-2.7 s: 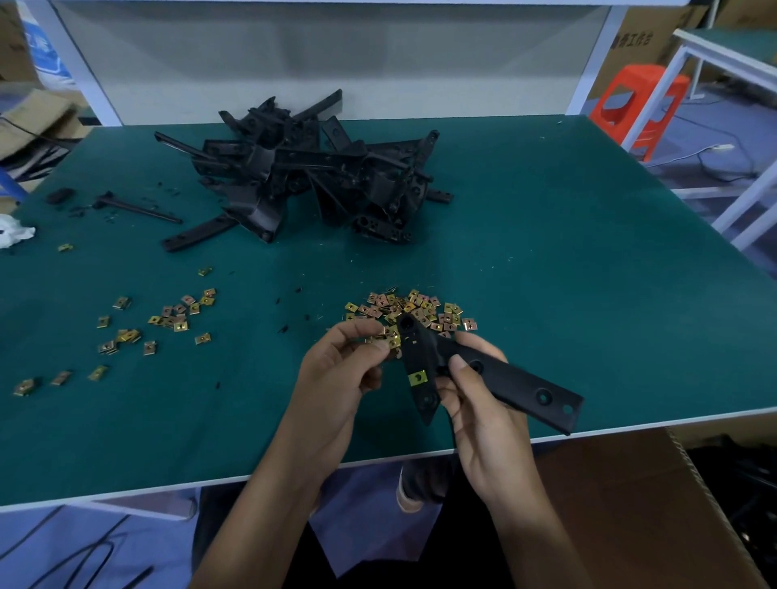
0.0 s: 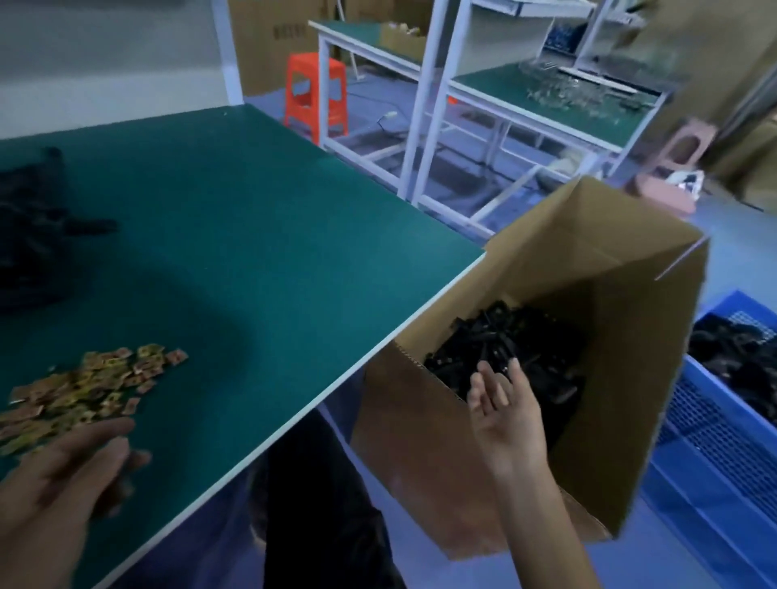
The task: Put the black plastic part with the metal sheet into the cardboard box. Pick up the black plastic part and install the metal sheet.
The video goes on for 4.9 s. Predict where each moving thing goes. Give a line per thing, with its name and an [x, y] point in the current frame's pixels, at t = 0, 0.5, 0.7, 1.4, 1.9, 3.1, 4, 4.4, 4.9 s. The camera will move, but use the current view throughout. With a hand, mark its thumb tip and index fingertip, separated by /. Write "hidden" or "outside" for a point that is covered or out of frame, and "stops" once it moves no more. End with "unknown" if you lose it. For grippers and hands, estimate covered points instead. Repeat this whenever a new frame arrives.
black angled plastic part: hidden hidden hidden [119, 268] outside [264, 383] [157, 412] [124, 440] [175, 418]
black angled plastic part: hidden hidden hidden [186, 261] [171, 299] stops
small brass metal clip: hidden hidden hidden hidden hidden [115, 383] [35, 475] [107, 439] [182, 400]
left hand: [106, 445]/[124, 421] outside outside outside outside [125, 386]/[126, 376] [30, 484]/[35, 476] [34, 494]/[57, 478] [123, 447]/[114, 438]
right hand: [510, 363]/[491, 365] [131, 269]/[121, 265] outside/[34, 241] [57, 298]/[81, 283] [19, 506]/[72, 453] [239, 380]/[231, 384] [137, 416]/[89, 459] [80, 463]/[71, 461] unknown

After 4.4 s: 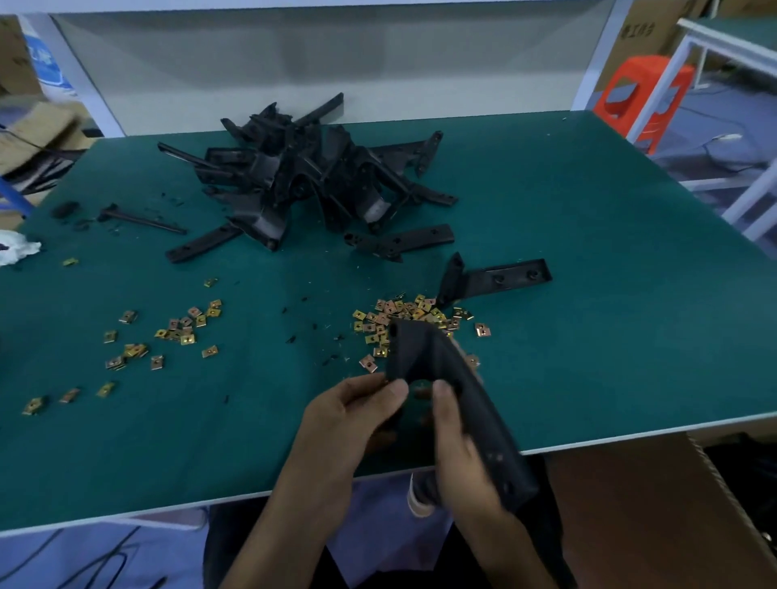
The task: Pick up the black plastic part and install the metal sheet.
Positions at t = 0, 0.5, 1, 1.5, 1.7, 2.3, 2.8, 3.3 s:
black angled plastic part: [455, 383] [496, 388] [641, 405] [607, 400] [605, 398] [603, 394] [539, 377] [527, 381]
small brass metal clip: [443, 374] [502, 375] [562, 377] [534, 382] [532, 380] [530, 382] [470, 381] [457, 389]
small brass metal clip: hidden hidden hidden hidden hidden [442, 306] [445, 340] [435, 334]
left hand: [407, 389]/[403, 382] [458, 389]/[449, 377] [478, 351]/[470, 350] [469, 341]/[459, 345] [447, 320]/[438, 347] [449, 295]/[426, 321] [436, 355]/[444, 331] [437, 353]/[429, 328]

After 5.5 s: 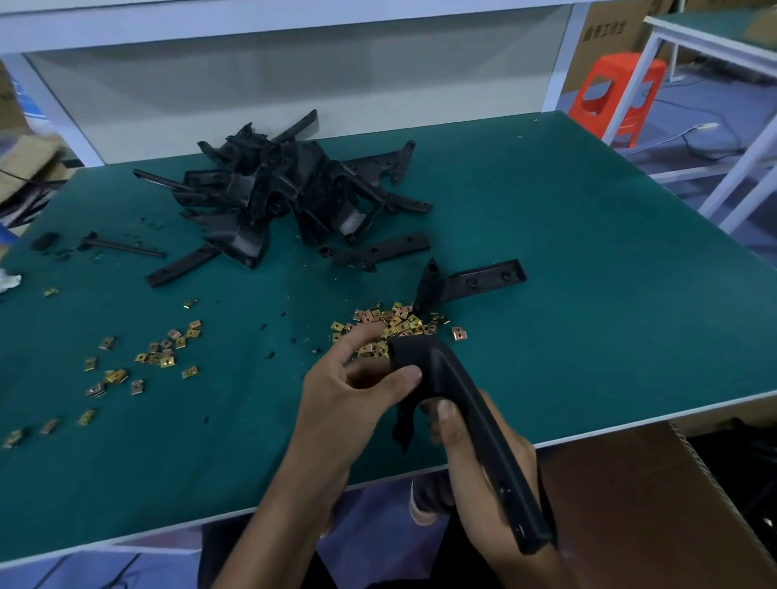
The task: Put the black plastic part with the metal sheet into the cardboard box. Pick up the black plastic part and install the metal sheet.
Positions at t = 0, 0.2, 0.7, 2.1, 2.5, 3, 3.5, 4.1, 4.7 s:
black angled plastic part: [461, 395] [482, 401] outside hidden hidden hidden hidden hidden hidden
black angled plastic part: [467, 283] [467, 283] [467, 283] [558, 420] [494, 401] [448, 402] [435, 404] [421, 407] [461, 396]
small brass metal clip: hidden hidden hidden hidden hidden [381, 356] [377, 365] [408, 362] [436, 358]
left hand: [414, 371]/[388, 326] [429, 381]/[417, 355] [445, 411]/[467, 405] [466, 328]/[462, 330] [431, 333]/[418, 336] [365, 357]/[385, 344] [379, 374]/[384, 356] [380, 412]/[392, 377] [427, 306]/[432, 313]

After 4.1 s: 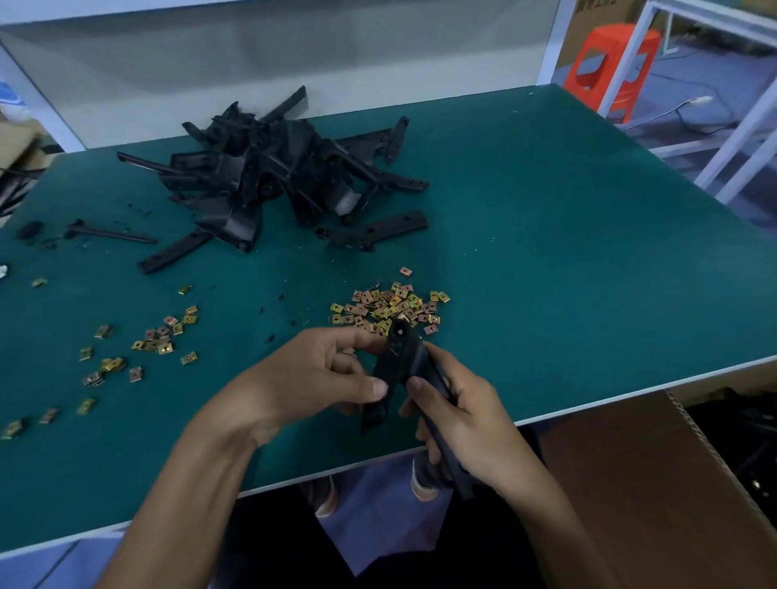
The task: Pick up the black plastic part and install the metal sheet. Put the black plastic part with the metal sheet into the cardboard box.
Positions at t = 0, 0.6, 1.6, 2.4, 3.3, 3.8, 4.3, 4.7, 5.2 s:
black angled plastic part: [425, 383] [465, 370] [451, 375] [438, 381] [434, 372] [490, 390] outside hidden hidden
small brass metal clip: [411, 338] [438, 335] [410, 350] [391, 367] hidden hidden hidden hidden hidden
small brass metal clip: hidden hidden [398, 294] [403, 318] [400, 333] [461, 334] hidden hidden hidden
left hand: [385, 389]/[395, 354] [427, 283]/[432, 291] [397, 295]/[399, 296] [395, 321]/[406, 304] [415, 349]/[405, 323] [479, 363]/[473, 319] [448, 371]/[450, 346] [331, 355]/[339, 348] [315, 362]/[323, 356]
right hand: [413, 376]/[409, 341] [460, 350]/[446, 329] [440, 355]/[434, 332] [424, 365]/[416, 335] [420, 359]/[419, 341] [468, 447]/[467, 452] outside/[748, 428] [553, 332]/[545, 331] [369, 216]/[378, 241]

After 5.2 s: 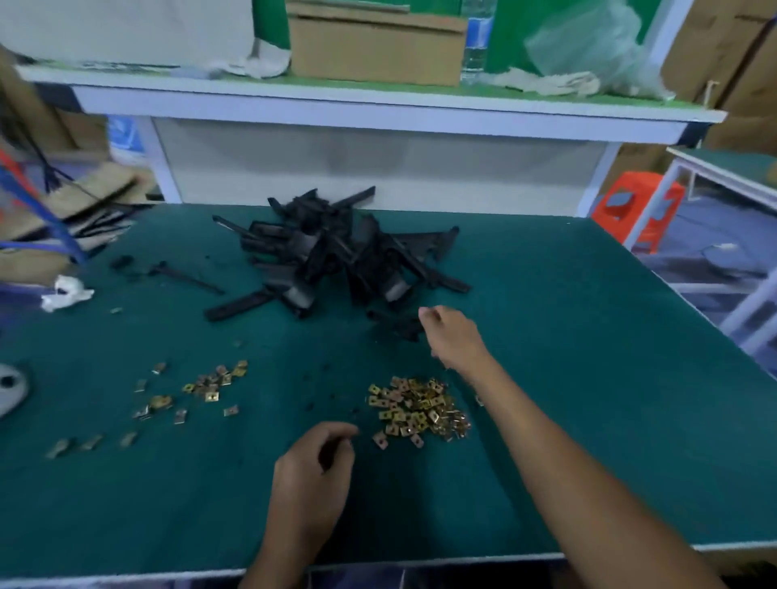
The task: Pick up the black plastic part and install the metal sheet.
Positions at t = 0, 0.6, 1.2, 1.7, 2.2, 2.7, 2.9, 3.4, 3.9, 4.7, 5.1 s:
black angled plastic part: [415, 324] [453, 334] [533, 466] [529, 455] [507, 449] [513, 445] [514, 445] [515, 447] [511, 448] [474, 464] [520, 461]
left hand: [348, 441]/[359, 437] [359, 412]/[361, 408] [424, 410]/[424, 419] [428, 400]/[430, 394] [425, 447]/[434, 442] [436, 470]/[446, 457] [435, 462]/[445, 450] [440, 459]/[451, 447] [433, 454]/[435, 437] [442, 460]/[436, 436] [452, 391]/[454, 414]
right hand: [420, 310]/[422, 333] [426, 365]/[441, 355] [512, 452]/[494, 456] [521, 446]/[478, 453] [497, 435]/[467, 443] [498, 438]/[462, 451] [493, 440]/[465, 454] [493, 440]/[466, 450] [486, 437]/[455, 474] [460, 455]/[444, 481] [539, 466]/[471, 472]

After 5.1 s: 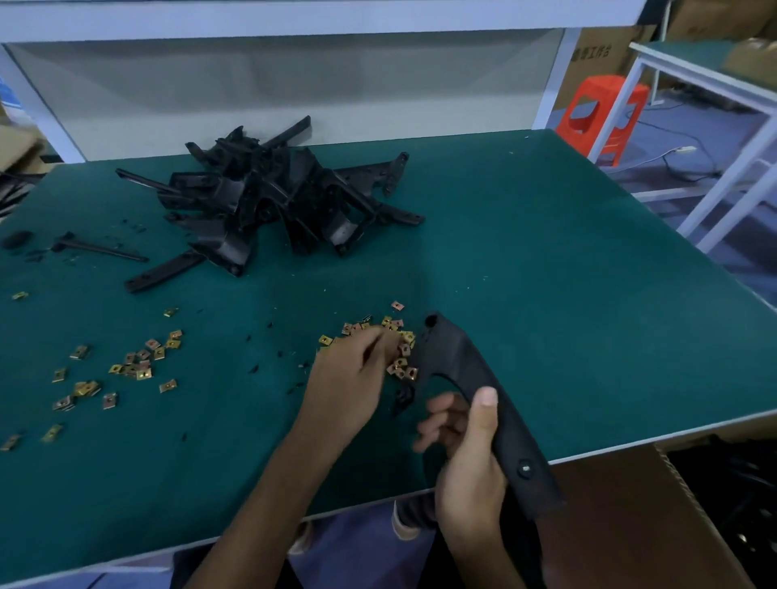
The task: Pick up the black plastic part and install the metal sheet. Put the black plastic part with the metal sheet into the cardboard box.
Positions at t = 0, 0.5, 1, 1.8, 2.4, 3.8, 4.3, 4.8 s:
black angled plastic part: [480, 389] [478, 390] [459, 392] [442, 398] [407, 404] hidden hidden hidden
black angled plastic part: [345, 221] [345, 221] [345, 221] [345, 221] [345, 221] [345, 221] [342, 211] [390, 227]
small brass metal clip: hidden [404, 380] [394, 412] [370, 413] hidden hidden hidden hidden
left hand: [399, 330]/[405, 353] [410, 332]/[418, 327] [360, 376]/[368, 370] [347, 375]/[353, 365] [363, 381]/[349, 358] [312, 402]/[322, 396] [272, 404]/[276, 387] [275, 402]/[280, 396]
right hand: [489, 394]/[425, 409] [482, 391]/[426, 402] [452, 383]/[422, 397] [426, 390]/[408, 425] [393, 408]/[387, 385] [594, 397]/[587, 384] [333, 251]/[340, 215] [402, 253]/[403, 232]

